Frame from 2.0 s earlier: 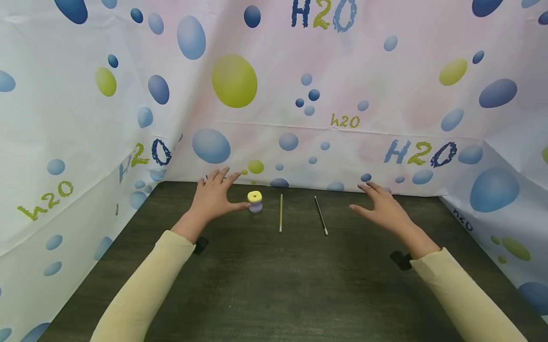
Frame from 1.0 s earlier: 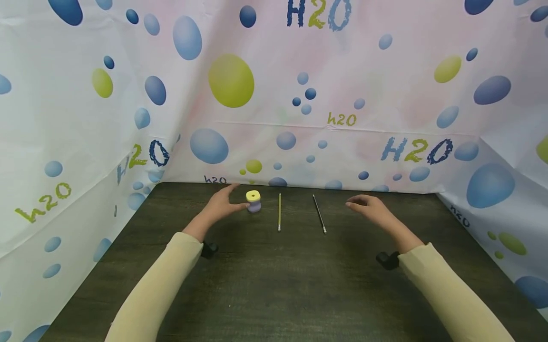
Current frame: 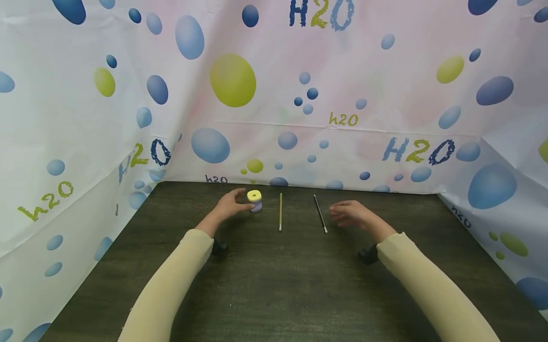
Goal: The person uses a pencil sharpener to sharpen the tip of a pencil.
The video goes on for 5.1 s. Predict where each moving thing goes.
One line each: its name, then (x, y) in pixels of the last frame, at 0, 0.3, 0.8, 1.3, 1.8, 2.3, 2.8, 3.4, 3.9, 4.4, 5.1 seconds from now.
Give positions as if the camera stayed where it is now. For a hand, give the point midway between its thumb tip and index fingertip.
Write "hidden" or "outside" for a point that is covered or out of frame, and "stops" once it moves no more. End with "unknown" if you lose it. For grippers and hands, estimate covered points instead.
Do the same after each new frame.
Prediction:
right hand: (332, 208) (329, 209) (326, 210) (323, 210) (321, 212) (319, 216) (319, 217) (320, 215) (321, 214) (322, 210) (322, 207)

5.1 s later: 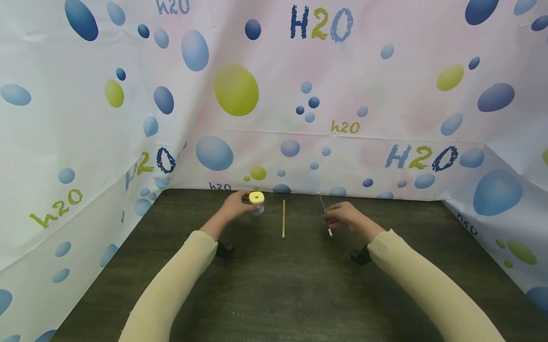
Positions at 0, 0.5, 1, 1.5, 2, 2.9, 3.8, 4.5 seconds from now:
lilac pencil sharpener with yellow lid: (257, 202) (259, 201) (258, 202) (259, 205) (260, 210) (264, 218) (274, 220) (278, 225)
black pencil: (325, 215) (325, 212) (329, 210) (334, 210) (337, 217) (342, 222) (327, 227) (321, 231)
left hand: (255, 201) (256, 199) (257, 200) (257, 202) (258, 207) (264, 214) (276, 220) (282, 226)
right hand: (325, 213) (325, 210) (329, 208) (334, 210) (336, 219) (341, 225) (329, 229) (322, 233)

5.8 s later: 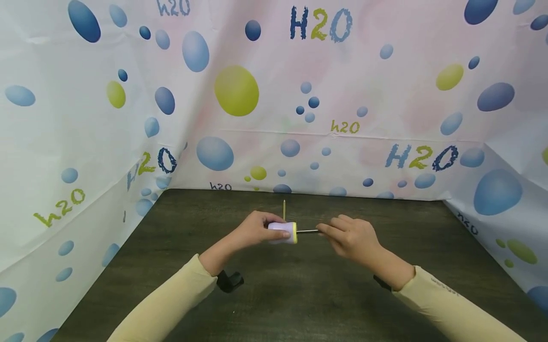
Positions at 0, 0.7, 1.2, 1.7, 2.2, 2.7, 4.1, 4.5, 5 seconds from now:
left hand: (286, 230) (290, 229) (293, 233) (291, 229) (297, 234) (291, 226) (293, 228) (294, 225) (291, 230)
right hand: (318, 230) (314, 228) (316, 240) (321, 229) (319, 242) (323, 225) (318, 231) (317, 230) (323, 232)

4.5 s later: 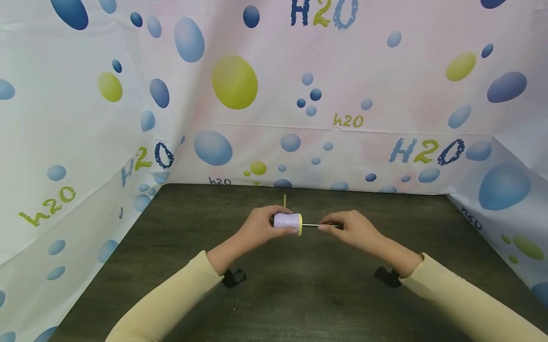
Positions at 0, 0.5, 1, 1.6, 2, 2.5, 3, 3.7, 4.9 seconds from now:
right hand: (318, 230) (325, 232) (324, 239) (326, 226) (329, 237) (321, 225) (329, 232) (321, 227) (322, 231)

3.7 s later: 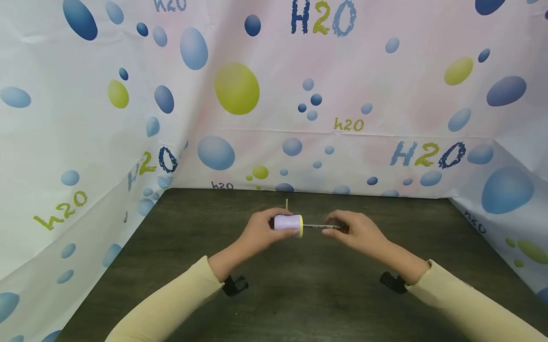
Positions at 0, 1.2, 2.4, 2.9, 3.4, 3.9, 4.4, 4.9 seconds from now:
right hand: (322, 229) (323, 233) (331, 238) (321, 228) (323, 233) (321, 244) (321, 225) (325, 234)

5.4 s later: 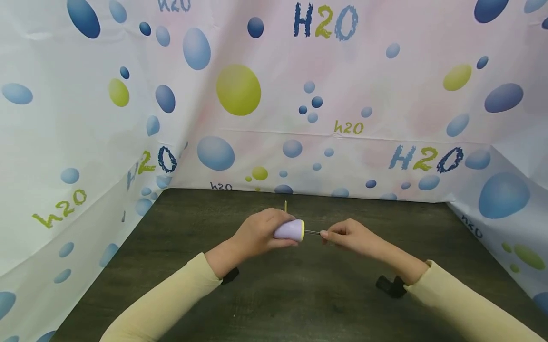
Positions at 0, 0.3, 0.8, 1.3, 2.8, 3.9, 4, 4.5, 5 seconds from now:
lilac pencil sharpener with yellow lid: (289, 231) (284, 227) (286, 242) (292, 237) (289, 231) (292, 240) (292, 242) (284, 239) (288, 234)
black pencil: (324, 234) (322, 224) (325, 236) (324, 240) (323, 236) (323, 246) (324, 248) (321, 233) (324, 235)
right hand: (322, 243) (323, 227) (326, 237) (329, 247) (320, 240) (326, 253) (324, 253) (322, 231) (321, 240)

